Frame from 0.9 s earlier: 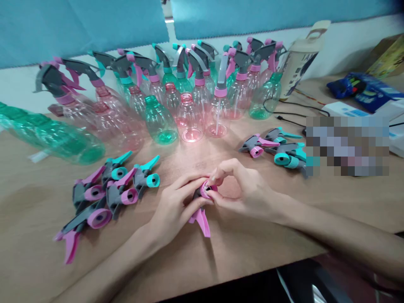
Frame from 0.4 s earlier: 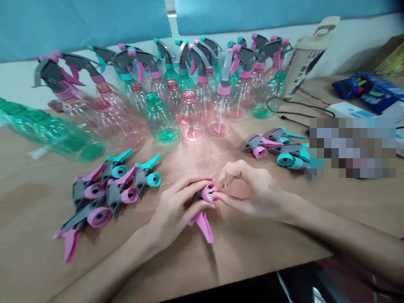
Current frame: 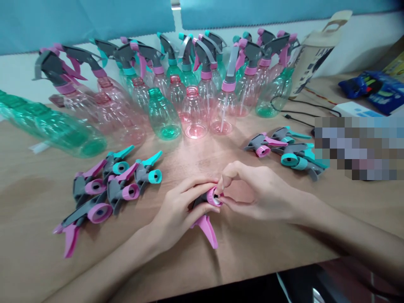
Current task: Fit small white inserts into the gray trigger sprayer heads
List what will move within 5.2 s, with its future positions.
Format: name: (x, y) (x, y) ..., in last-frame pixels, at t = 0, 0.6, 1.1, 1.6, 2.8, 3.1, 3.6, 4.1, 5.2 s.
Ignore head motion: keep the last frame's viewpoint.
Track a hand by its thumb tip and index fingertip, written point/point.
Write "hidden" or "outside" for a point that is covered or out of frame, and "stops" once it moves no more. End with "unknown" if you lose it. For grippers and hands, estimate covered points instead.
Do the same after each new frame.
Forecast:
left hand: (218, 206)/(220, 191) (214, 202)/(218, 188) (215, 202)/(220, 189) (216, 205)/(219, 191) (211, 202)/(218, 190) stops
right hand: (226, 202)/(226, 191) (222, 195)/(224, 194) (223, 193)/(232, 193) (221, 198)/(233, 197) (222, 198)/(214, 175) (217, 196)/(211, 180) (218, 191)/(218, 178) (218, 199)/(218, 180) (217, 206)/(213, 179)

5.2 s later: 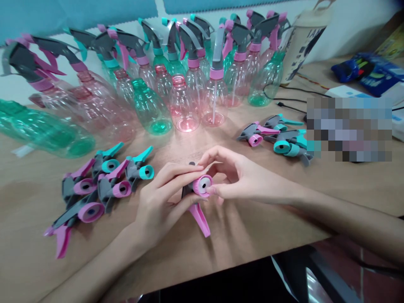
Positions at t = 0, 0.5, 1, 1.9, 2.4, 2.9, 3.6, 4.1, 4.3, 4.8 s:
gray sprayer head with pink trigger: (195, 194) (193, 194) (194, 195) (194, 198) (207, 213) (242, 224) (277, 134) (272, 128) (270, 126) (257, 150)
small white ring insert: (205, 185) (202, 184) (202, 185) (203, 188) (217, 203) (252, 212) hidden hidden hidden hidden
left hand: (201, 192)/(208, 177) (202, 191)/(205, 177) (203, 193)/(206, 178) (201, 192)/(204, 178) (214, 204)/(216, 188) (247, 218)/(255, 202) (289, 138)/(276, 131) unknown
right hand: (206, 198)/(201, 171) (214, 187)/(211, 182) (212, 187)/(206, 187) (209, 191)/(207, 190) (228, 210)/(229, 213) (264, 222)/(257, 215) (327, 157)/(315, 151) (341, 123)/(337, 118) (307, 135)/(306, 122) (256, 165)/(256, 136)

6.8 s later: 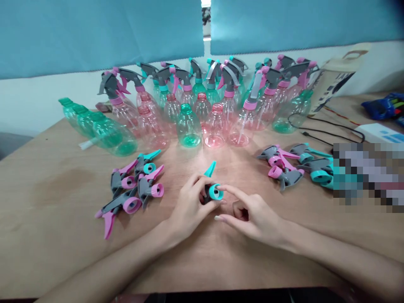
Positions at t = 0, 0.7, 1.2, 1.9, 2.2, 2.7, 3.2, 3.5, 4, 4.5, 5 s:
gray sprayer head with teal trigger: (210, 187) (217, 190) (219, 191) (221, 193) (221, 193) (217, 191) (216, 186) (220, 188) (221, 189) stops
small white ring insert: (217, 193) (223, 197) (224, 197) (228, 201) (232, 204) (229, 198) (234, 185) (233, 197) (226, 197) stops
left hand: (219, 200)/(218, 191) (223, 202)/(227, 193) (224, 204)/(228, 195) (228, 207)/(231, 196) (226, 205)/(230, 199) (225, 206)/(228, 192) (222, 202)/(225, 189) (228, 207)/(229, 192) stops
right hand: (220, 220)/(216, 189) (225, 213)/(222, 196) (224, 219)/(219, 196) (226, 217)/(220, 200) (224, 215)/(228, 210) (231, 198)/(231, 195) (233, 184)/(228, 182) (234, 197)/(239, 197) (238, 194)/(228, 189) (236, 202)/(231, 198) (234, 203)/(229, 199)

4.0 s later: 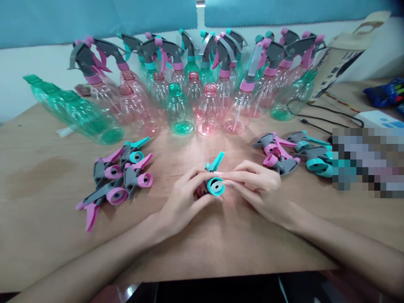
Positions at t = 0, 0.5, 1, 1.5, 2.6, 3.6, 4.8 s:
gray sprayer head with teal trigger: (213, 179) (212, 180) (210, 181) (210, 181) (210, 180) (218, 181) (286, 159)
small white ring insert: (217, 187) (216, 187) (216, 189) (216, 189) (216, 188) (226, 194) hidden
left hand: (219, 197)/(222, 181) (220, 198)/(221, 183) (220, 197)/(222, 181) (219, 196)/(221, 181) (219, 198)/(221, 180) (228, 200)/(237, 185) (290, 173)/(295, 167)
right hand: (229, 184)/(218, 179) (227, 192)/(222, 188) (224, 193)/(220, 189) (222, 193)/(219, 188) (226, 193)/(218, 191) (288, 180)/(275, 165) (301, 171)/(308, 138)

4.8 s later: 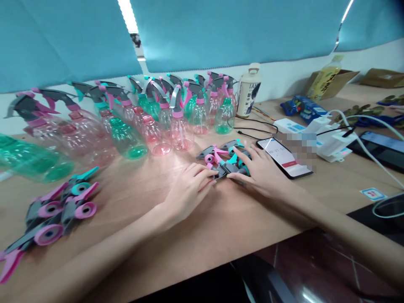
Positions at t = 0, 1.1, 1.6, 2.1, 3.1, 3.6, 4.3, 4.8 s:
gray sprayer head with teal trigger: (229, 168) (238, 175) stops
gray sprayer head with pink trigger: (27, 243) (27, 243) (31, 260) (58, 244) (27, 297) (111, 235) (169, 190) (161, 186)
small white ring insert: (49, 235) (49, 235) (43, 253) (67, 240) (37, 275) (114, 223) (169, 185) (164, 186)
left hand: (214, 181)/(218, 176) (119, 228)/(130, 220) (2, 275)/(33, 254) (23, 262)/(46, 241) outside (95, 241)/(107, 223) (164, 193)/(163, 178) (157, 192)/(159, 176)
right hand: (230, 177)/(233, 150) (189, 185)/(193, 162) (168, 194)/(171, 172) (55, 262)/(63, 211) (59, 229)/(65, 210) (111, 181)/(111, 173) (190, 170)/(191, 166) (167, 203)/(162, 187)

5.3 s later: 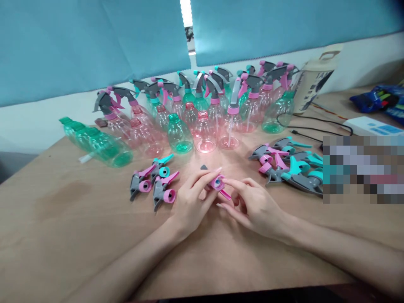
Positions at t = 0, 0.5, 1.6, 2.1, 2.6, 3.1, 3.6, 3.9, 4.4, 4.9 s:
gray sprayer head with pink trigger: (215, 182) (216, 181) (219, 183) (221, 183) (222, 188) (223, 187) (222, 185) (215, 181) (210, 179) (211, 180)
small white ring insert: (218, 183) (219, 182) (222, 184) (224, 186) (226, 186) (228, 186) (231, 187) (240, 174) (241, 169) (238, 173)
left hand: (215, 186)/(222, 170) (217, 187)/(224, 171) (219, 187)/(228, 172) (219, 188)/(231, 173) (220, 191)/(235, 176) (223, 190)/(236, 177) (223, 189)/(234, 175) (217, 185)/(223, 170) (213, 181)/(215, 166) (215, 184)/(215, 167)
right hand: (225, 204)/(220, 181) (222, 210)/(219, 176) (228, 207)/(223, 182) (228, 206)/(223, 187) (227, 199)/(227, 199) (227, 197)/(229, 200) (235, 187)/(232, 185) (238, 180)/(236, 174) (244, 171)/(233, 168) (241, 176)/(235, 175)

